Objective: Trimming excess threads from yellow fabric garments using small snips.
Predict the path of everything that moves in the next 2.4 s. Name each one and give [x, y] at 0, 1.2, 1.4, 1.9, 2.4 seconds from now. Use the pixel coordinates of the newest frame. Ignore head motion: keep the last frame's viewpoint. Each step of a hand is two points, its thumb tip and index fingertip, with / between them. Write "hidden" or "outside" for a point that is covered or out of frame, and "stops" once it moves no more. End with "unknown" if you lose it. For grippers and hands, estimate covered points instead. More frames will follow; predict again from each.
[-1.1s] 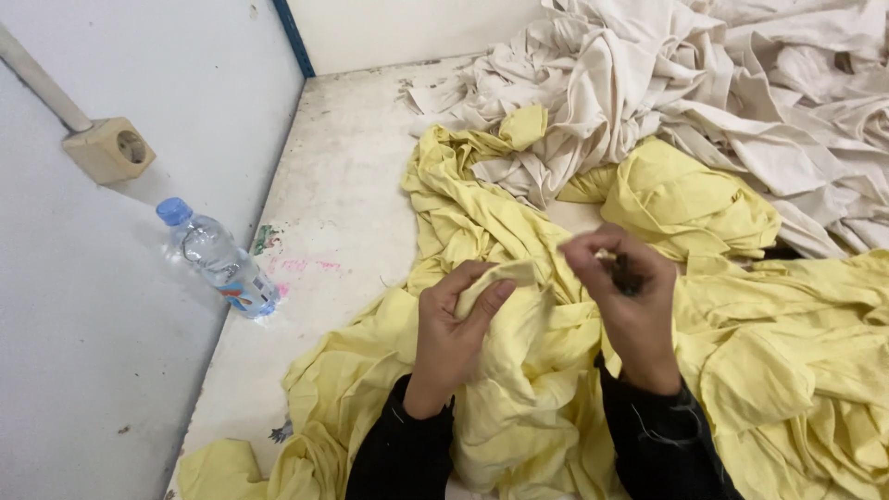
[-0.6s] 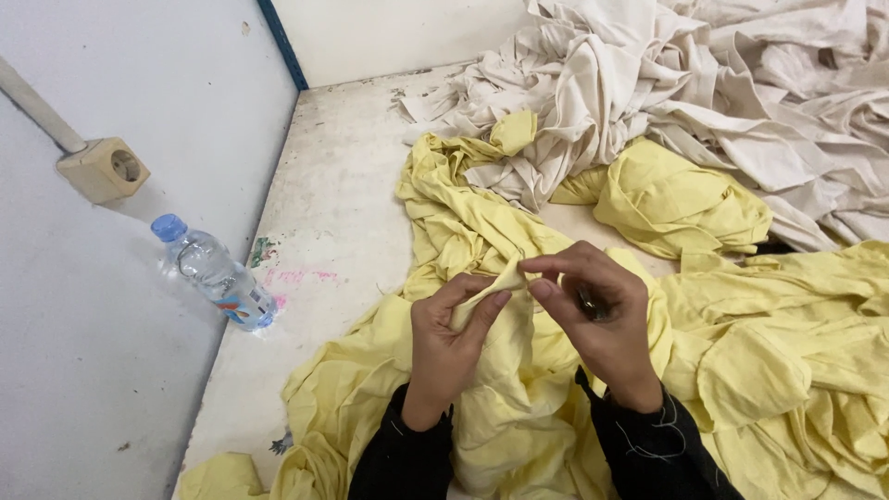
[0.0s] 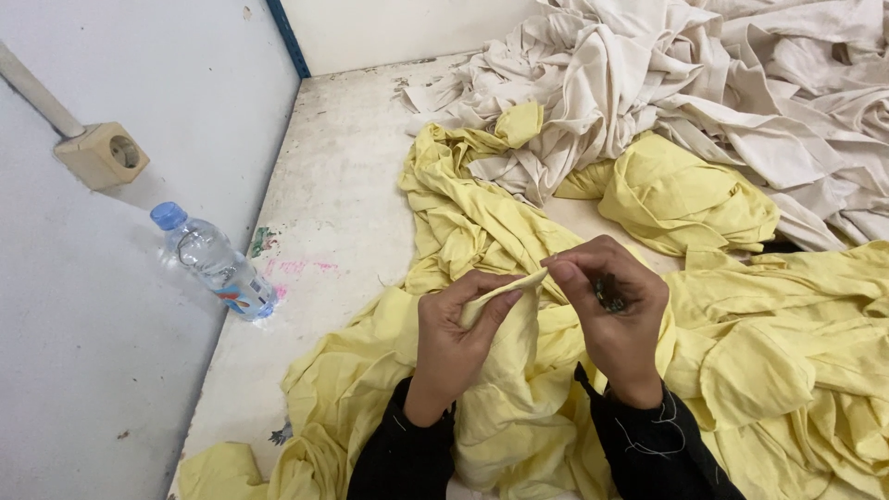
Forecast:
yellow fabric garment: [511, 375] [499, 379] [501, 372] [503, 371] [485, 376]
small dark thread snips: [608, 293] [577, 297] [637, 321] [548, 291] [518, 293]
left hand: [521, 285]/[526, 285] [452, 275]/[455, 277] [429, 272]/[435, 271] [424, 276]/[429, 275] [433, 271]/[438, 268]
right hand: [552, 260]/[550, 268] [538, 284]/[528, 244] [556, 322]/[553, 313] [515, 300]/[524, 272] [492, 298]/[506, 283]

